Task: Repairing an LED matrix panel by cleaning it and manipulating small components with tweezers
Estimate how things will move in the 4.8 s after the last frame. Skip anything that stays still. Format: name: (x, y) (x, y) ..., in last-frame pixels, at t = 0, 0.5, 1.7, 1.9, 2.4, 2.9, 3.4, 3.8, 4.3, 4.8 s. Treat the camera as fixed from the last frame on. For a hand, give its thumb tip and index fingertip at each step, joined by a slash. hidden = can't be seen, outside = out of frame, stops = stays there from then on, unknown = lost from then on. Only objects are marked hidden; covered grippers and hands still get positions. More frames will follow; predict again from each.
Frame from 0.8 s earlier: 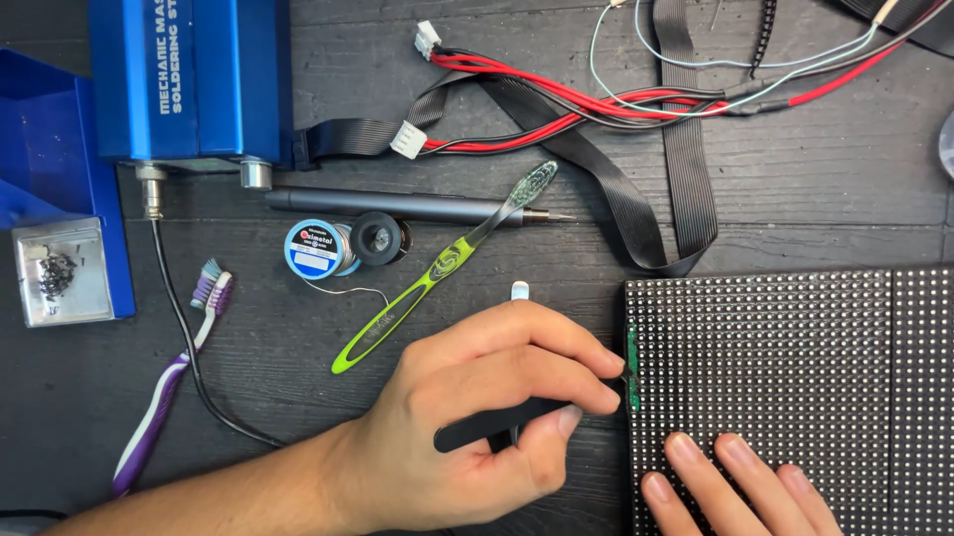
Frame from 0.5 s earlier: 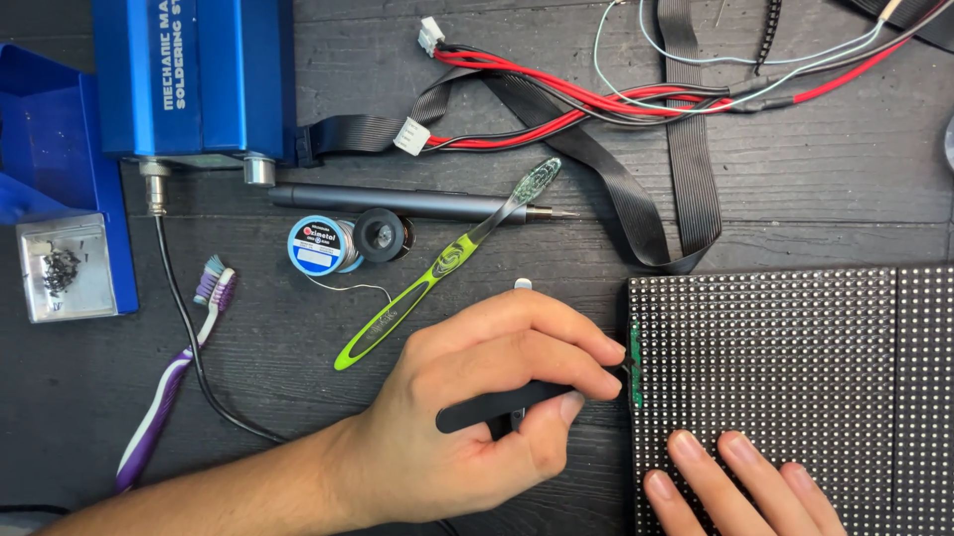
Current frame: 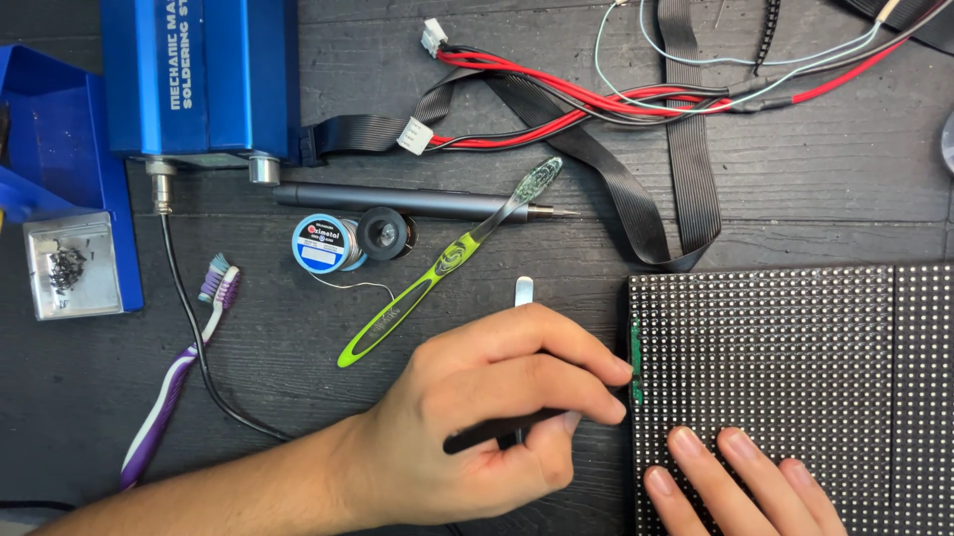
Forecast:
black tweezers: (532, 417) (532, 417) (530, 395) (531, 396) (534, 403) (534, 397) (534, 394) (533, 382) stops
left hand: (570, 399)/(612, 416) (573, 398)/(614, 414) (571, 380)/(616, 389) (577, 387)/(615, 392) (571, 382)/(620, 390) (574, 385)/(613, 392) (574, 380)/(610, 393) (563, 374)/(609, 375) stops
right hand: (682, 487)/(660, 465) (682, 489)/(660, 467) (684, 494)/(656, 469) (682, 496)/(656, 468) (684, 497)/(658, 469) (682, 499)/(657, 467) (683, 499)/(658, 467) (682, 499)/(657, 467) (685, 499)/(656, 466) (689, 505)/(656, 466)

